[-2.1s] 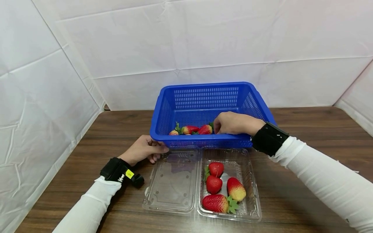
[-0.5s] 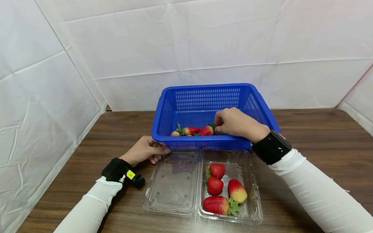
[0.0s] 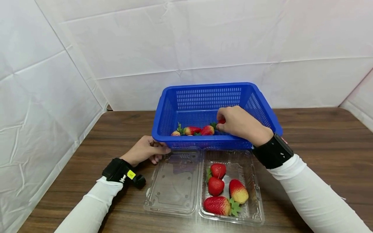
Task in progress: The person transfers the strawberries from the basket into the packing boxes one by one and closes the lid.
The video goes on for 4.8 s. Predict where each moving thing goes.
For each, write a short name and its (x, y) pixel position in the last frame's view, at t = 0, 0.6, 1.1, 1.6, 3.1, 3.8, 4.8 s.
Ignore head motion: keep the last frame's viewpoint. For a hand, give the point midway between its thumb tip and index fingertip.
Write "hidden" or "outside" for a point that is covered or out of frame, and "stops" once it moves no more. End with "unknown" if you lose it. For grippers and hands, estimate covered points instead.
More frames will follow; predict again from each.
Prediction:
small round red strawberry: (222, 121) (222, 120) (226, 121) (229, 121) (239, 124) (238, 134) (237, 159)
right hand: (218, 125) (218, 124) (220, 124) (224, 124) (232, 127) (231, 137) (232, 163)

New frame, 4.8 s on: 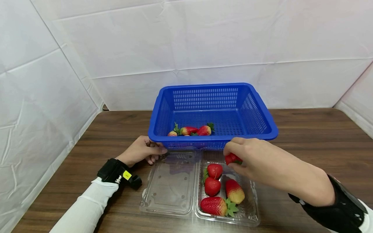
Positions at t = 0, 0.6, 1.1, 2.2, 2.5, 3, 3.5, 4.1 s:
small round red strawberry: (233, 159) (230, 166) (228, 172) (227, 175) stops
right hand: (228, 163) (226, 169) (225, 173) (224, 175) stops

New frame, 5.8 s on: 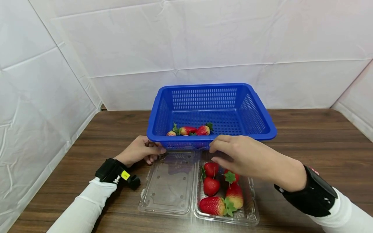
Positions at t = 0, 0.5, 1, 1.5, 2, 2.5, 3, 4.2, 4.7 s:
right hand: (213, 157) (215, 154) (219, 147) (223, 139) (226, 134) (225, 132) (223, 131) (208, 129) (204, 132)

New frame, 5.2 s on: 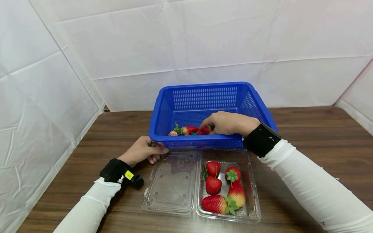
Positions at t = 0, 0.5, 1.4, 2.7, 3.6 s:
long red strawberry with yellow shoulder: hidden (207, 130) (212, 132) (212, 128) (212, 120)

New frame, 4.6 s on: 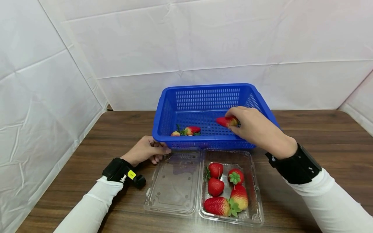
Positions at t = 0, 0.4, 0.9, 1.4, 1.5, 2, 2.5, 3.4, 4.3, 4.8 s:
long red strawberry with yellow shoulder: (227, 122) (232, 121) (236, 125) (236, 136) (236, 139) (230, 149) (232, 157) (228, 165) (225, 168) (224, 169)
right hand: (227, 124) (232, 123) (236, 127) (236, 139) (236, 142) (230, 152) (232, 159) (229, 164) (226, 170) (226, 171)

